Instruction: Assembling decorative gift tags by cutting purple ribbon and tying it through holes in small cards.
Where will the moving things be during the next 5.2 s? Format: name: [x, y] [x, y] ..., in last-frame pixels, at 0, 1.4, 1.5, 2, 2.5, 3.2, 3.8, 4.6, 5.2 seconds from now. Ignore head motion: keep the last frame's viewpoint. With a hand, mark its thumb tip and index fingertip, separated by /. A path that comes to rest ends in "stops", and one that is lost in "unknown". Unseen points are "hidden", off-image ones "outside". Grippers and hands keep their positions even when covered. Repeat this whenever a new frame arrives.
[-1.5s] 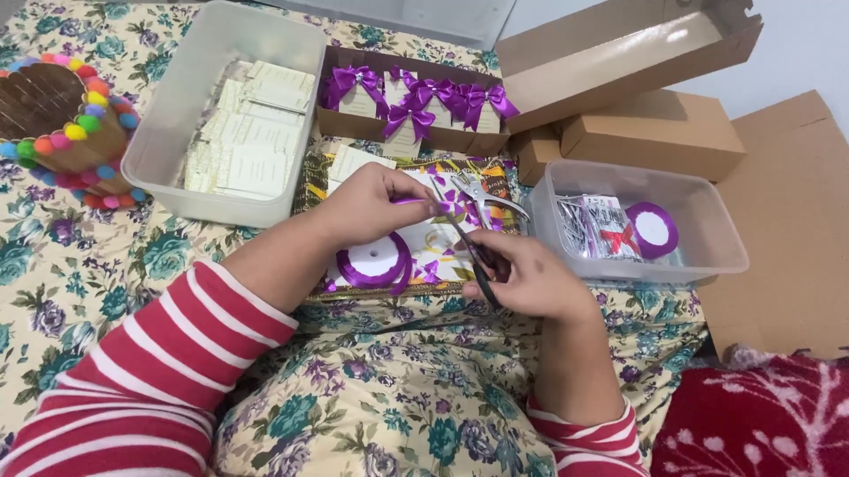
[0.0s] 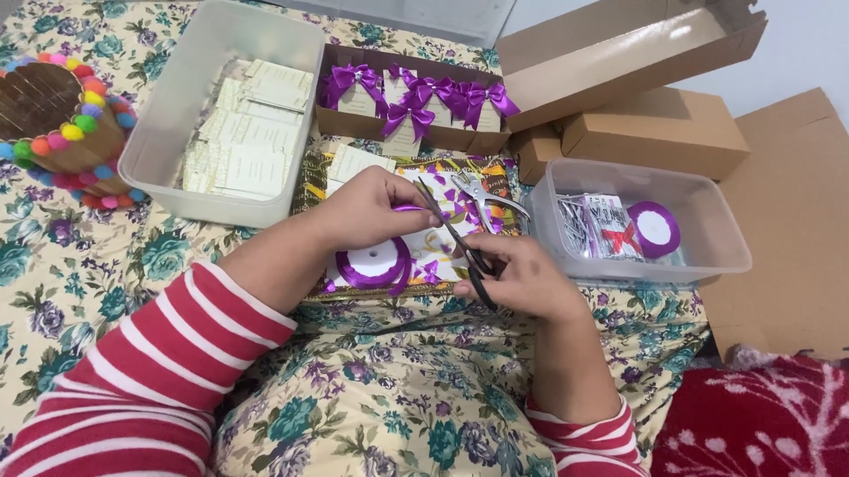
piece of purple ribbon: [414, 208] [446, 200] [446, 205] [447, 184] [434, 210] [444, 193] [440, 194] [436, 203] [438, 208]
left hand: [427, 223]/[433, 225] [430, 205]/[448, 171] [432, 208]/[448, 171] [416, 175]/[428, 166] [420, 196]/[438, 183] [431, 210]/[437, 206] [425, 198]/[427, 184] [428, 199]/[426, 184] [430, 217]/[432, 178]
right hand: [459, 292]/[458, 254] [467, 256]/[456, 245] [468, 219]/[461, 202] [479, 177]/[480, 164] [437, 203]/[435, 203] [464, 195]/[462, 186] [445, 208]/[448, 194] [444, 205]/[455, 191] [441, 210]/[449, 164]

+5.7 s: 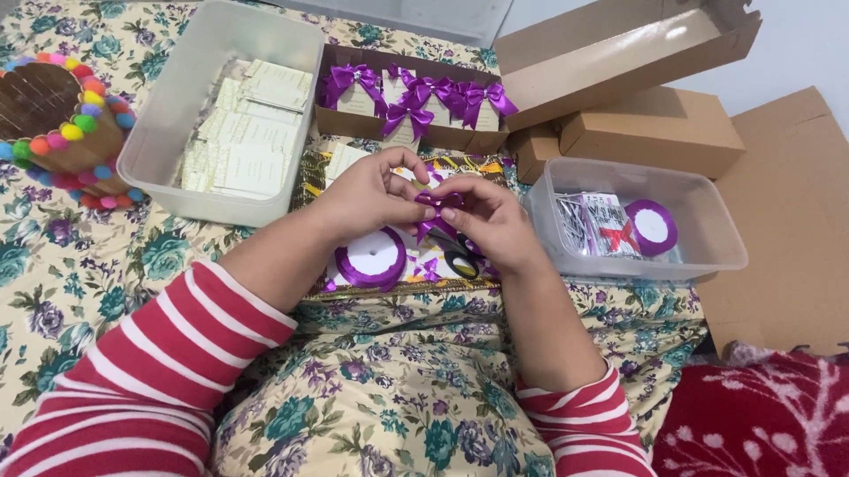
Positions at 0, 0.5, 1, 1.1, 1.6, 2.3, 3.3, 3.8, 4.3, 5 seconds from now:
piece of purple ribbon: [436, 209] [439, 212] [436, 210] [437, 210] [439, 209] [443, 198] [435, 193] [436, 193] [441, 198] [438, 184]
silver twist tie: hidden hidden hidden hidden hidden hidden hidden [602, 187] [530, 178] [421, 164]
left hand: [426, 216]/[426, 182] [428, 215]/[429, 193] [427, 214]/[428, 188] [428, 214]/[429, 191] [426, 212]/[429, 196] [420, 212]/[422, 195] [415, 202]/[418, 187] [419, 199]/[421, 190] [421, 213]/[424, 198] [414, 195]/[416, 181]
right hand: [436, 218]/[434, 194] [449, 216]/[441, 204] [446, 207]/[443, 201] [441, 220]/[441, 202] [436, 226]/[440, 201] [535, 181]/[532, 159] [577, 221]/[580, 213] [596, 203]/[602, 199] [523, 189]/[528, 156] [432, 207]/[433, 200]

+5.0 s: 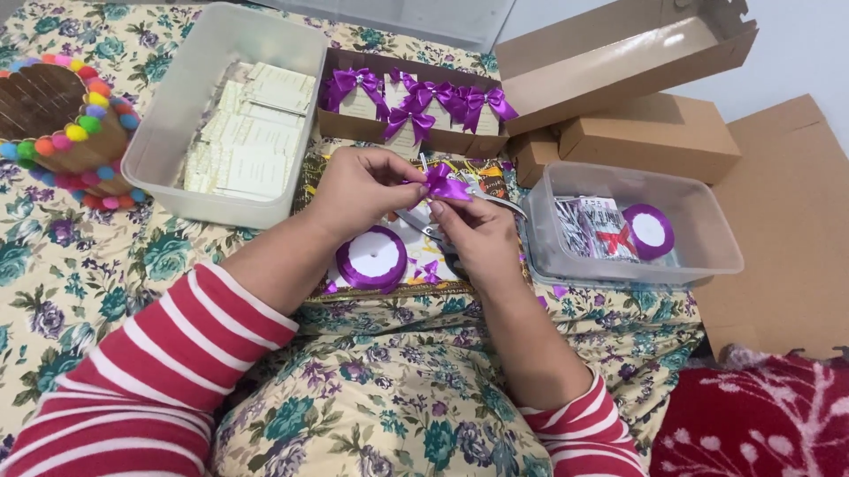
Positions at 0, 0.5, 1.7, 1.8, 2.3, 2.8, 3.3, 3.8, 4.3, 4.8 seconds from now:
piece of purple ribbon: [440, 186] [445, 201] [436, 198] [436, 199] [432, 195] [432, 195] [436, 201] [435, 210] [434, 198] [442, 218]
left hand: [417, 196]/[419, 182] [424, 210]/[425, 195] [422, 200]/[423, 181] [421, 200]/[424, 175] [423, 199]/[424, 179] [421, 197]/[419, 184] [417, 206]/[420, 195] [419, 208]/[425, 193] [421, 203]/[421, 190] [421, 222]/[424, 207]
right hand: [435, 208]/[435, 201] [432, 209]/[436, 182] [432, 215]/[437, 188] [434, 217]/[440, 186] [430, 216]/[437, 186] [430, 213]/[435, 184] [470, 198]/[466, 192] [447, 210]/[442, 205] [453, 208]/[455, 195] [462, 197]/[470, 175]

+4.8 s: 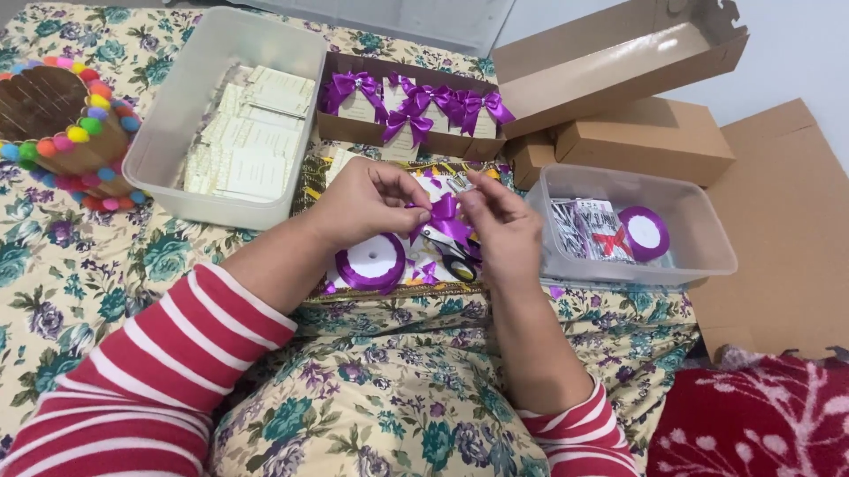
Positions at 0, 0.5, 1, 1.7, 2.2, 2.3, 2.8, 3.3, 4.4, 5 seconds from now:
piece of purple ribbon: [442, 217] [435, 211] [431, 205] [430, 197] [430, 200] [430, 200] [435, 194] [436, 208] [429, 212] [436, 207]
left hand: [421, 222]/[424, 206] [421, 206]/[421, 193] [418, 200]/[421, 189] [419, 195]/[423, 184] [417, 197]/[420, 187] [419, 198]/[422, 188] [419, 197]/[422, 184] [423, 213]/[430, 201] stops
right hand: [462, 197]/[470, 175] [437, 209]/[439, 195] [423, 214]/[438, 186] [426, 217]/[453, 186] [423, 221]/[459, 183] [432, 217]/[444, 201] [443, 228]/[430, 222] [449, 209]/[445, 197] [427, 221]/[428, 212] [444, 211]/[453, 196]

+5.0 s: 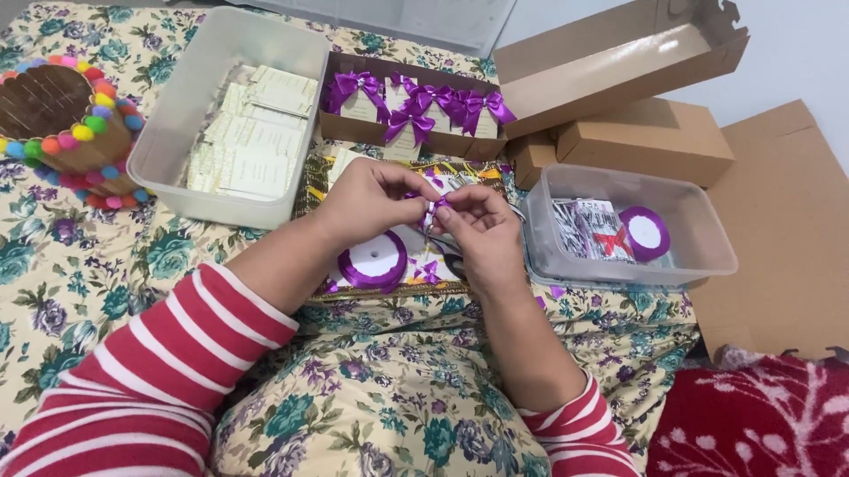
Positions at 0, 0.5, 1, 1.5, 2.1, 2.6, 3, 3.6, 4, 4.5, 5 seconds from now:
silver twist tie: [428, 216] [435, 221] [427, 221] [430, 229] [437, 230] hidden hidden hidden [434, 232] hidden hidden
left hand: [422, 209]/[432, 197] [429, 219]/[435, 205] [426, 213]/[431, 196] [429, 224]/[435, 204] [428, 215]/[437, 202] [437, 217]/[434, 200] [426, 205]/[436, 176] [424, 215]/[431, 204] [426, 225]/[431, 211] [425, 212]/[431, 212] [431, 205]/[433, 208]
right hand: [445, 210]/[453, 196] [447, 210]/[456, 199] [438, 223]/[462, 193] [444, 209]/[447, 201] [443, 211]/[444, 203] [443, 214]/[442, 206] [450, 207]/[454, 199] [440, 219]/[442, 212] [442, 218]/[444, 211] [444, 221]/[463, 194] [428, 230]/[458, 196]

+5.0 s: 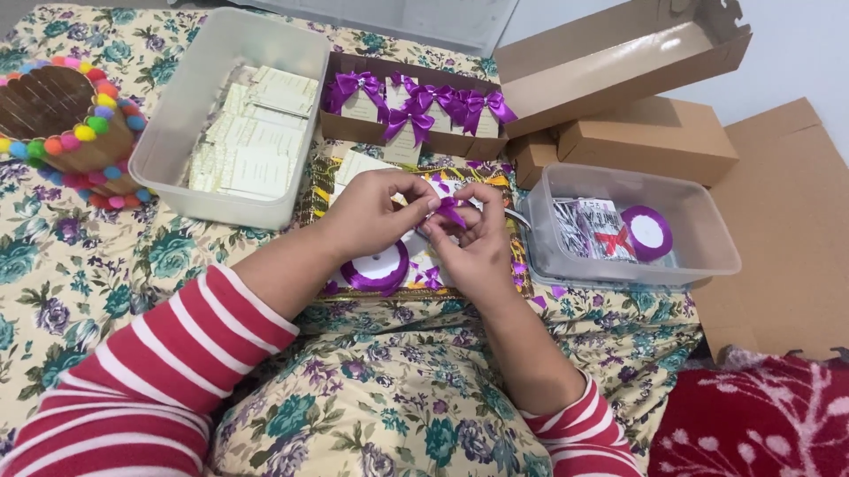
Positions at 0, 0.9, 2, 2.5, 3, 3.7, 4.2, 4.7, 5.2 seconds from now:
piece of purple ribbon: [447, 209] [442, 210] [438, 209] [437, 203] [440, 210] [427, 216] [431, 221] [451, 242] [454, 216]
silver twist tie: hidden [433, 229] [431, 229] [428, 229] hidden hidden hidden hidden [436, 205]
left hand: [431, 205]/[433, 208] [426, 209]/[429, 213] [425, 215]/[427, 220] [426, 207]/[431, 209] [423, 214]/[431, 213] [427, 227]/[431, 222] [431, 234]/[435, 226] [430, 234]/[436, 236] [431, 205]/[435, 196]
right hand: [428, 230]/[459, 195] [451, 213]/[465, 196] [445, 219]/[446, 216] [431, 229]/[430, 230] [429, 226]/[430, 223] [441, 222]/[433, 220] [442, 220]/[444, 211] [464, 200]/[458, 177] [432, 225]/[434, 225]

